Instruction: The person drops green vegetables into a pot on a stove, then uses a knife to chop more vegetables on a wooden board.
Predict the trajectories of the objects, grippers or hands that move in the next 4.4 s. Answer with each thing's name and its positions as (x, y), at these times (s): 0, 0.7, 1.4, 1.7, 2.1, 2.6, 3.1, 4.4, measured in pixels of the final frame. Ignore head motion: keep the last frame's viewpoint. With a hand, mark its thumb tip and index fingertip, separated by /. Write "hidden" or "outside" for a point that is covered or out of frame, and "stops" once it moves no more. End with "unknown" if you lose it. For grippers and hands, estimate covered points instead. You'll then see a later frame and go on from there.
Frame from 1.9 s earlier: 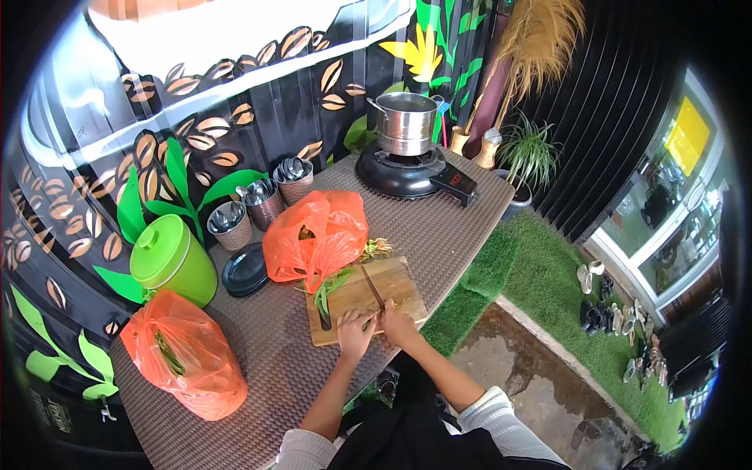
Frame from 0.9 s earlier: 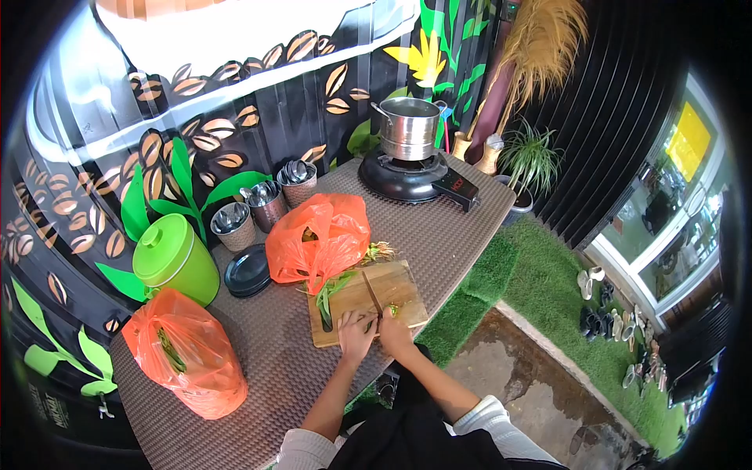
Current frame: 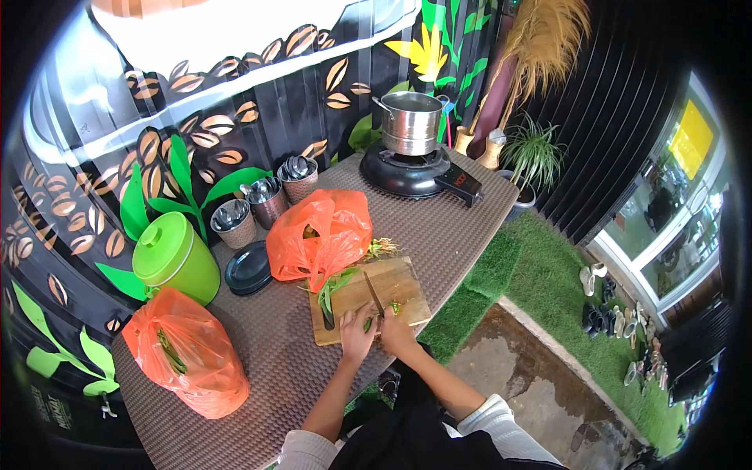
left hand: (375, 317)/(371, 301) (373, 315)/(371, 308) (382, 316)/(381, 312) (380, 314)/(378, 312) (380, 315)/(377, 311) (380, 315)/(378, 312) (379, 315)/(376, 313) (376, 317)/(371, 311)

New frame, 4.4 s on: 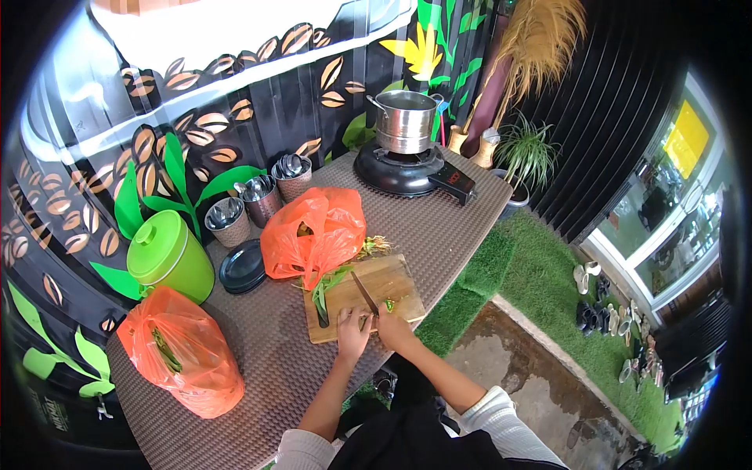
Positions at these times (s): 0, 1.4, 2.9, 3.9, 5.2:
left hand: (370, 315)/(366, 308) (368, 317)/(366, 307) (375, 310)/(371, 308) (372, 313)/(369, 310) (351, 302)/(349, 299)

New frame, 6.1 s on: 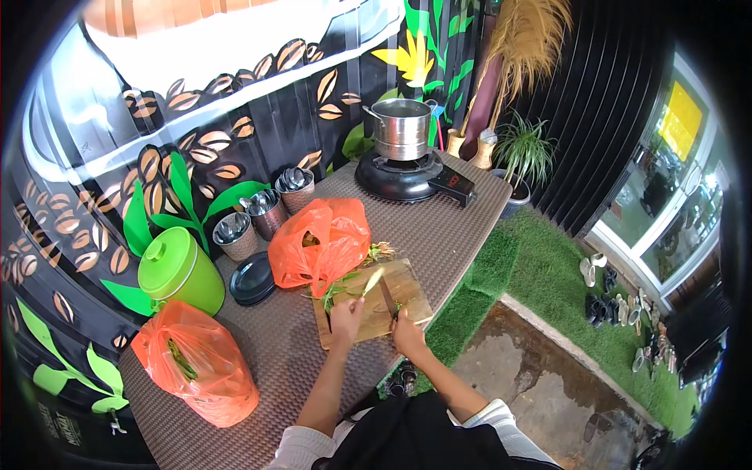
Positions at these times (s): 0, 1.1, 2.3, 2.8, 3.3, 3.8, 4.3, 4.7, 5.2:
green vegetable stalk: (365, 290) (361, 310) (366, 313) (365, 313) (366, 314) (365, 313) (373, 319) stops
left hand: (363, 298)/(359, 302) (365, 308)/(364, 306) (379, 313)/(377, 310) (378, 313)/(376, 310) (378, 313)/(377, 310) (378, 313)/(377, 309) (380, 315)/(380, 308) stops

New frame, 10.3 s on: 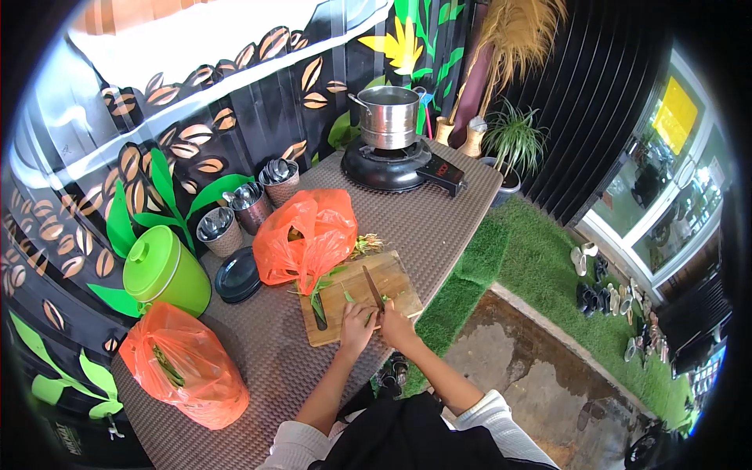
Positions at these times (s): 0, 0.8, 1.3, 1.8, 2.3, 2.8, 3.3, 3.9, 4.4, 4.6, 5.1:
left hand: (375, 310)/(374, 306) (373, 310)/(364, 295) (373, 312)/(363, 294) (372, 313)/(364, 296) (370, 314)/(364, 297) (369, 315)/(367, 311) stops

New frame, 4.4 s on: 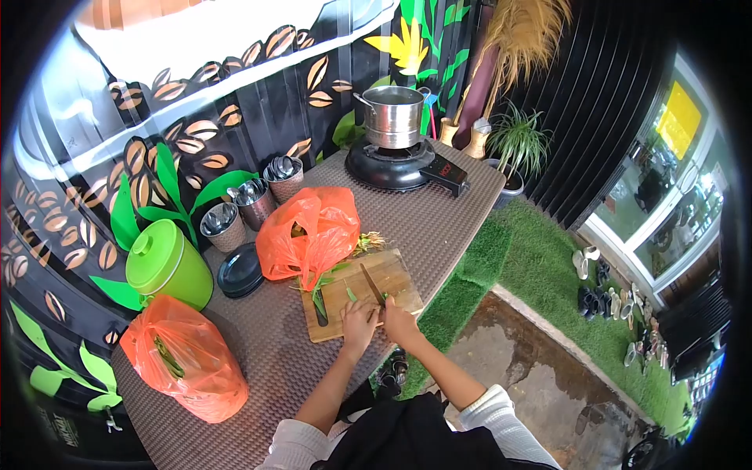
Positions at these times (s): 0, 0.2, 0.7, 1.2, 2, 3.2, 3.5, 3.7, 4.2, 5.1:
left hand: (377, 309)/(375, 305) (377, 309)/(375, 305) (374, 309)/(372, 306) (374, 310)/(372, 306) (373, 310)/(366, 304) (377, 306)/(372, 301) (375, 308)/(370, 306) (370, 307)/(363, 304) (348, 293)/(343, 291) (372, 305)/(371, 300)

